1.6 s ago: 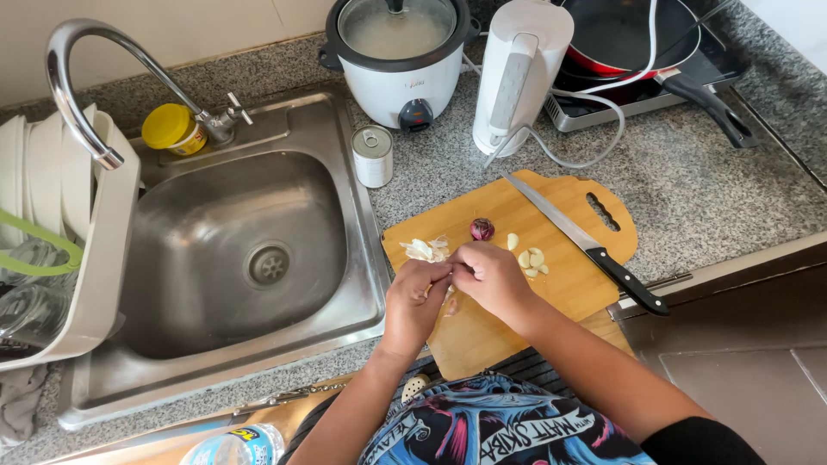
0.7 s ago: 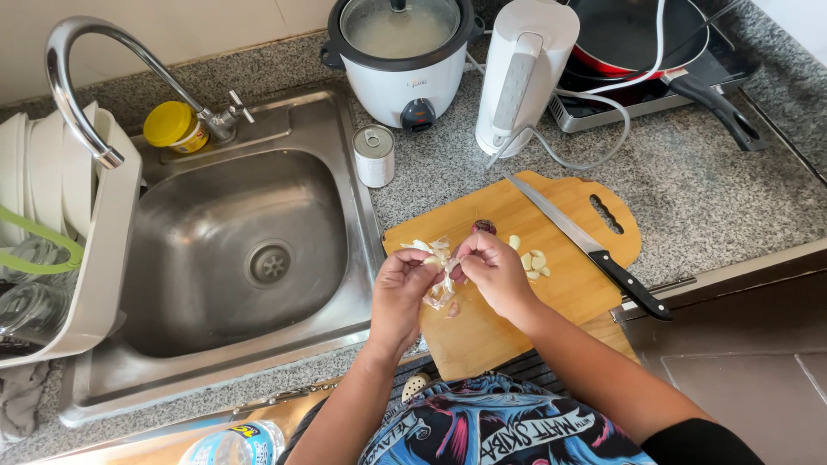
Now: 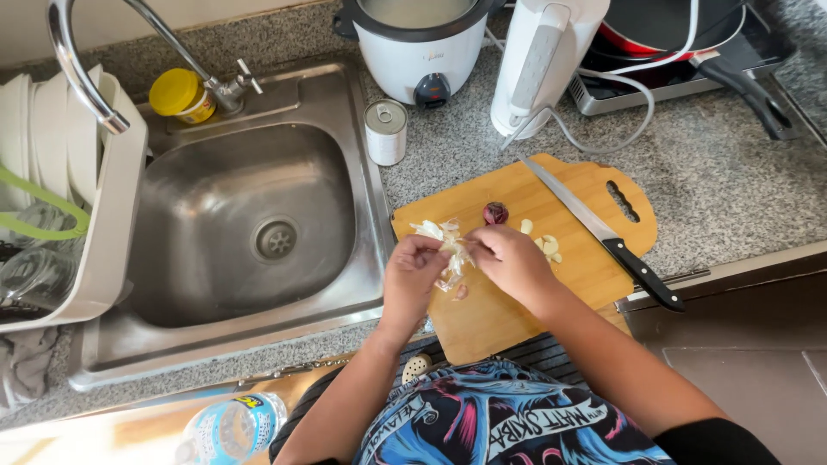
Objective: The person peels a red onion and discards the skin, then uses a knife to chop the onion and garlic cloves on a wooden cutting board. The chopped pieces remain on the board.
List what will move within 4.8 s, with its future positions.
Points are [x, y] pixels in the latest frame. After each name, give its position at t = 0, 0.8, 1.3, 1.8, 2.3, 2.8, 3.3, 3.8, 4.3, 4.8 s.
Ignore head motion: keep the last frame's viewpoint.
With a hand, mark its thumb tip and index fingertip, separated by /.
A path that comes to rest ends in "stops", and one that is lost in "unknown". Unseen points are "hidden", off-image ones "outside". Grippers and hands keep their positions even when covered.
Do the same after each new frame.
bunch of papery garlic skins: [438, 235] [438, 235] [424, 231] [412, 226] [425, 266] [647, 413] outside outside outside outside
garlic clove: [457, 252] [550, 242] [547, 236] [547, 236] hidden hidden hidden hidden hidden hidden
left hand: [450, 255]/[442, 247] [490, 301]/[462, 218] [476, 262]/[465, 257] [405, 207]/[407, 216] [426, 242]/[417, 256] [616, 371]/[613, 385] outside outside outside outside
right hand: [474, 250]/[468, 242] [541, 252]/[544, 236] [546, 242]/[548, 229] [485, 259]/[479, 247] [452, 313]/[447, 313] [628, 442]/[634, 427] outside outside outside outside

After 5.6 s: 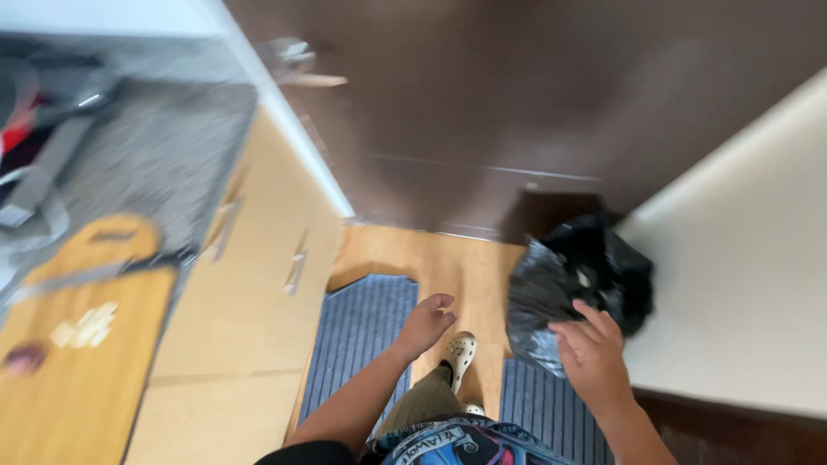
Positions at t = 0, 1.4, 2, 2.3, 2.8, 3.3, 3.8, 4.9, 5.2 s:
small red onion: [23, 359] [89, 371] [107, 376] [111, 374] [91, 394] [83, 393] [103, 398] [66, 414] [67, 416]
left hand: [452, 317]/[450, 304] [124, 374]/[76, 374] [106, 392]/[89, 400] [108, 394]/[80, 388] [103, 396]/[76, 388] [130, 389]/[67, 382] [132, 393]/[87, 392] [76, 417]/[74, 411] [103, 405]/[87, 408]
right hand: [559, 339]/[552, 331] [136, 355]/[112, 335] [138, 357]/[125, 355] [142, 346]/[136, 355] [138, 389]/[107, 367] [108, 398]/[97, 381] [140, 376]/[133, 373] [82, 401]/[54, 397] [71, 398]/[66, 405]

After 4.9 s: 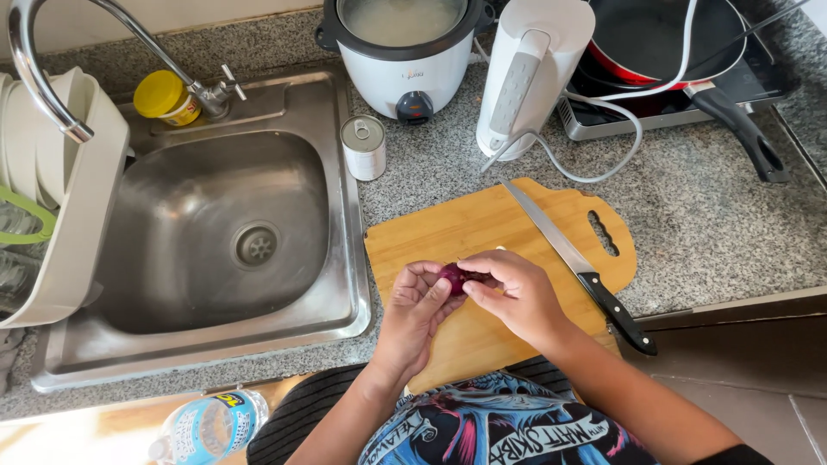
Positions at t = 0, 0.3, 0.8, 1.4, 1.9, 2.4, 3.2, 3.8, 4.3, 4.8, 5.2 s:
small red onion: [452, 279] [455, 284] [455, 286] [459, 287] [463, 286] [457, 288] [457, 287] [461, 294] [444, 277] [443, 281] [432, 284]
dark red onion skin: hidden hidden hidden hidden hidden hidden hidden hidden [470, 273] [485, 282] [485, 283]
left hand: [445, 279]/[441, 266] [462, 293]/[446, 274] [449, 285]/[450, 263] [458, 296]/[455, 266] [466, 297]/[462, 267] [468, 311]/[459, 275] [468, 305]/[458, 273] [465, 310]/[465, 276] [444, 285]/[438, 257] [434, 277]/[432, 266] [413, 273]/[430, 266]
right hand: [468, 285]/[462, 263] [472, 281]/[468, 283] [473, 273]/[471, 280] [473, 292]/[464, 277] [479, 275]/[477, 280] [470, 284]/[474, 288] [472, 285]/[471, 281] [472, 284]/[474, 286] [475, 281]/[473, 260] [462, 289]/[466, 283] [465, 297]/[468, 289]

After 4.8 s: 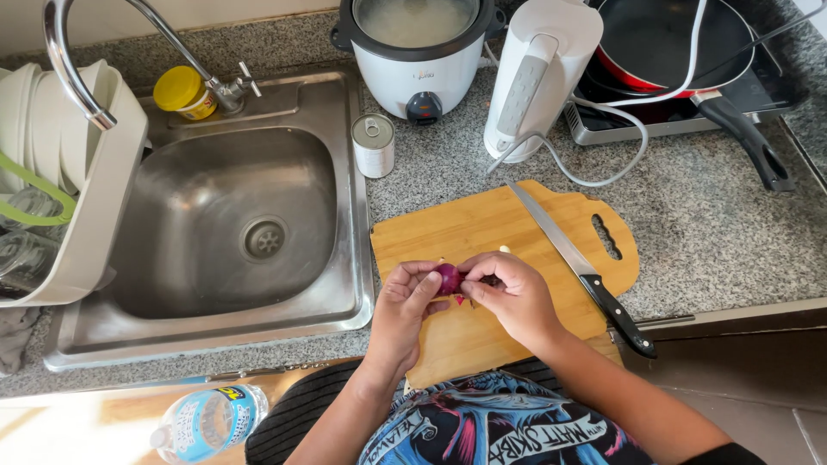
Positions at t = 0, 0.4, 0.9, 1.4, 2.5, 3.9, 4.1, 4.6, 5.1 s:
left hand: [438, 274]/[436, 264] [418, 270]/[435, 264] [423, 272]/[424, 254] [453, 290]/[430, 269] [465, 306]/[451, 274] [457, 298]/[436, 273] [458, 297]/[438, 273] [444, 264]/[439, 246] [423, 255]/[436, 261]
right hand: [465, 287]/[470, 281] [468, 295]/[472, 287] [472, 268]/[461, 264] [458, 277]/[455, 273] [464, 277]/[473, 283] [460, 279]/[462, 281] [459, 276]/[463, 279] [466, 271]/[462, 258] [457, 287]/[458, 259]

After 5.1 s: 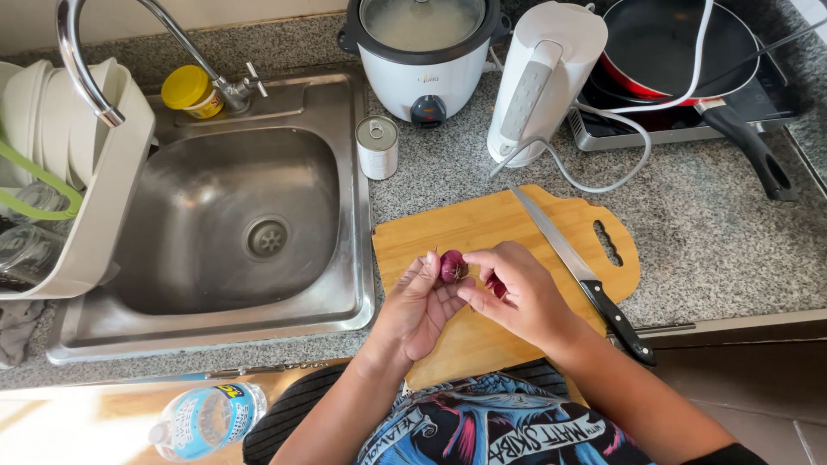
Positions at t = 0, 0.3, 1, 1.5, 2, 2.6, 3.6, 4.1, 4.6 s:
small red onion: [452, 266] [453, 272] [456, 282] [461, 287] [454, 283] [454, 285] [461, 280] [468, 292] [468, 291]
dark red onion skin: [496, 287] [490, 288] hidden hidden [499, 286] hidden [513, 281] [499, 290] hidden
left hand: [430, 255]/[442, 261] [440, 259]/[444, 263] [463, 274]/[450, 272] [468, 277]/[459, 273] [481, 306]/[453, 266] [480, 307]/[457, 263] [466, 293]/[450, 264] [468, 297]/[460, 288] [470, 303]/[460, 293]
right hand: [463, 287]/[465, 259] [460, 282]/[462, 266] [480, 272]/[480, 285] [483, 279]/[488, 288] [473, 280]/[479, 287] [472, 283]/[475, 282] [482, 286]/[476, 273] [471, 309]/[473, 287] [471, 311]/[485, 296]

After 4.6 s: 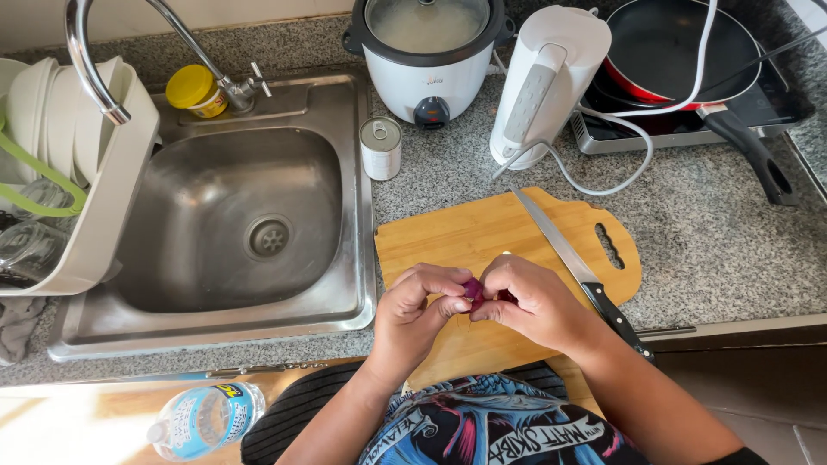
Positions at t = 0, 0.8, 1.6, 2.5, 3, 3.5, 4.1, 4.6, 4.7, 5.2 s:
small red onion: [470, 292] [468, 304] [462, 295] [457, 290] [462, 296] [465, 298] [463, 298] [463, 298] [460, 295] [450, 282]
dark red onion skin: hidden hidden hidden [494, 293] hidden hidden hidden hidden hidden [473, 305]
left hand: [473, 303]/[463, 294] [464, 290]/[458, 288] [458, 279]/[453, 279] [448, 269]/[442, 275] [454, 273]/[449, 282] [461, 276]/[455, 283] [457, 276]/[452, 282] [459, 277]/[455, 281] [456, 272]/[450, 279] [426, 259]/[432, 266]
right hand: [473, 311]/[487, 297] [474, 318]/[484, 312] [482, 303]/[474, 307] [468, 304]/[471, 288] [470, 307]/[474, 298] [470, 308]/[480, 305] [470, 306]/[467, 300] [471, 305]/[475, 310] [471, 303]/[476, 308] [474, 307]/[489, 316]

